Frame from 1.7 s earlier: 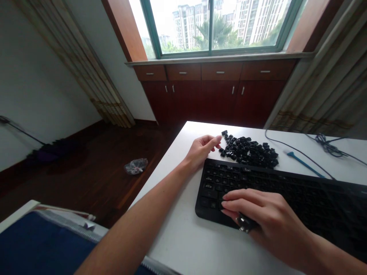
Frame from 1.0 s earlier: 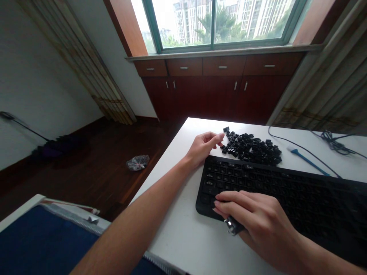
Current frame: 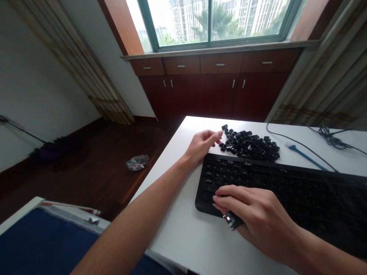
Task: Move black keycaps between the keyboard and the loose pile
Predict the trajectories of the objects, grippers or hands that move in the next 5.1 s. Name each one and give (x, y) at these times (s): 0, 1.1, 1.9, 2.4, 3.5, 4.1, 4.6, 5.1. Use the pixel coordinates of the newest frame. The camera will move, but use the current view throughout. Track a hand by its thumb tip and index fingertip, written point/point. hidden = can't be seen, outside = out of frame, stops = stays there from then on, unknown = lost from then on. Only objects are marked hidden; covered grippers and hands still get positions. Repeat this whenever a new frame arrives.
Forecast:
handful of black keycaps: (233, 220) (258, 222) (256, 221) (255, 220) (254, 220) (294, 193) (326, 145) (264, 165)
left hand: (223, 132)/(221, 140) (223, 132)/(221, 140) (222, 132)/(221, 140) (223, 132)/(222, 140) (223, 132)/(221, 141) (222, 132)/(221, 141) (223, 133)/(222, 142) (239, 164)/(241, 158)
right hand: (226, 206)/(215, 204) (244, 209)/(236, 209) (241, 212)/(233, 202) (241, 212)/(231, 204) (240, 212)/(231, 203) (245, 179)/(280, 226) (269, 135)/(299, 177) (253, 167)/(245, 155)

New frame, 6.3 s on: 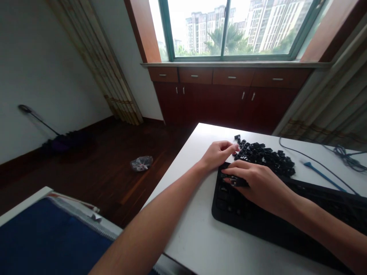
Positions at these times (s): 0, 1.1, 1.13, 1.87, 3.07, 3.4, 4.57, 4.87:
handful of black keycaps: (238, 182) (241, 186) (241, 185) (263, 147) (276, 153) (264, 157) stops
left hand: (240, 145)/(240, 152) (240, 146)/(240, 153) (240, 146)/(240, 153) (216, 130)/(221, 135) (239, 149)/(236, 147) (241, 159)/(238, 153) (237, 140)/(235, 143) (234, 133)/(234, 140)
right hand: (232, 180)/(221, 173) (233, 185)/(230, 187) (233, 185)/(230, 187) (223, 143)/(239, 170) (264, 155)/(265, 156) (254, 163)/(255, 158) (252, 162)/(251, 161) (254, 162)/(253, 161)

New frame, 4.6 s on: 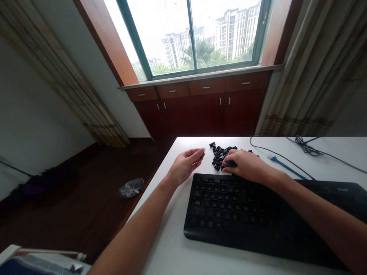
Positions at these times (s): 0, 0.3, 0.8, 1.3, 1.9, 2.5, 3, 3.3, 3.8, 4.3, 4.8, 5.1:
handful of black keycaps: (231, 164) (232, 163) (228, 153) (230, 154) (243, 195) (241, 207) (240, 207) (241, 207) (242, 215) (246, 177) (242, 176) (240, 161)
black keycap: (202, 157) (201, 152) (207, 160) (201, 153) hidden hidden hidden hidden hidden hidden (203, 154) (210, 159)
left hand: (204, 152)/(205, 154) (198, 147)/(201, 153) (207, 153)/(211, 158) (201, 149)/(202, 149) (214, 160)/(213, 159) (217, 166)/(219, 166) (217, 167)/(220, 168) (216, 167)/(219, 168) (217, 167)/(220, 168) (212, 159)/(211, 155) (202, 149)/(205, 151) (208, 153)/(213, 155)
right hand: (224, 169)/(224, 168) (225, 169)/(226, 168) (213, 157)/(210, 153) (214, 160)/(211, 154) (226, 206)/(228, 196) (229, 209)/(224, 200) (228, 204)/(218, 196) (232, 204)/(219, 196) (236, 212)/(224, 213) (221, 174)/(245, 202) (210, 170)/(232, 198) (220, 162)/(219, 157)

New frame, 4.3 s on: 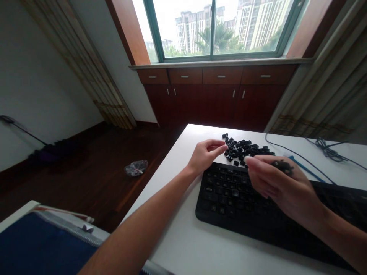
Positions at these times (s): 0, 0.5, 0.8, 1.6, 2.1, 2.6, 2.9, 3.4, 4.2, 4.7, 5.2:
handful of black keycaps: (282, 167) (277, 166) (266, 152) (251, 159) (243, 217) (237, 223) (233, 229) (236, 227) (237, 227) (232, 229) (232, 228)
black keycap: hidden (220, 141) (228, 147) (238, 153) (223, 205) hidden hidden hidden hidden hidden hidden
left hand: (228, 148)/(226, 145) (220, 136)/(222, 139) (227, 141)/(231, 144) (235, 153)/(236, 142) (223, 143)/(222, 145) (227, 147)/(225, 149) stops
right hand: (252, 161)/(275, 193) (239, 155)/(258, 187) (242, 151)/(241, 145) (238, 159)/(239, 151) (229, 210)/(219, 202) (225, 215)/(218, 211) (222, 217)/(216, 216) (225, 215)/(219, 215) (228, 214)/(219, 210) (225, 217)/(214, 215) (225, 216)/(217, 218)

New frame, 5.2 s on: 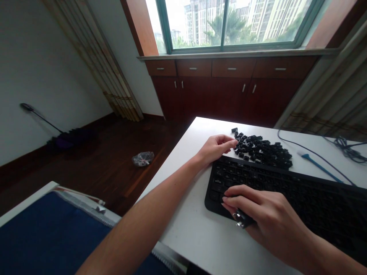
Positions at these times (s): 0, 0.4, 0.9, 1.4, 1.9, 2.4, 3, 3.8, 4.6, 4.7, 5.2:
handful of black keycaps: (243, 219) (268, 196) (247, 172) (279, 138) (253, 149) (265, 140) (267, 140) (314, 184) (304, 192) stops
black keycap: hidden hidden hidden hidden hidden hidden (237, 141) hidden (255, 179) stops
left hand: (241, 142)/(237, 144) (239, 140)/(236, 143) (229, 132)/(229, 135) (235, 142)/(233, 142) (240, 151)/(236, 149) (241, 145)/(240, 143) (244, 147)/(241, 138) (259, 185)/(264, 179) (256, 186)/(260, 185) stops
right hand: (236, 207)/(227, 208) (232, 189)/(249, 207) (213, 166)/(237, 195) (261, 141)/(267, 146) (245, 149)/(243, 149) (253, 140)/(251, 140) (253, 145)/(245, 139) (287, 180)/(280, 171) (287, 188)/(282, 184) stops

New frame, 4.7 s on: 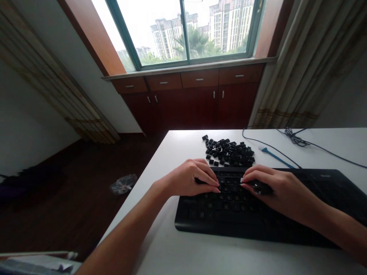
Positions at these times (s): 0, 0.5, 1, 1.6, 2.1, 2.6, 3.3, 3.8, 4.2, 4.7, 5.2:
handful of black keycaps: (261, 188) (261, 188) (265, 185) (248, 164) (221, 164) (234, 159) (278, 179) (275, 180) (279, 177) (281, 179) (279, 180)
left hand: (219, 193)/(224, 191) (220, 191)/(225, 191) (219, 181)/(222, 181) (197, 146)/(199, 149) (202, 150)/(203, 152) (203, 152)/(203, 154) (245, 189)/(251, 176) (248, 189)/(251, 187) (237, 180)/(240, 177) (237, 182)/(239, 179) (237, 184)/(238, 175)
right hand: (248, 187)/(245, 185) (249, 187)/(245, 185) (249, 185)/(247, 180) (209, 159)/(233, 189) (201, 158)/(224, 182) (200, 156)/(228, 182) (264, 178)/(255, 169) (264, 178)/(256, 174) (270, 176)/(258, 171) (269, 177)/(259, 171) (275, 178)/(261, 174)

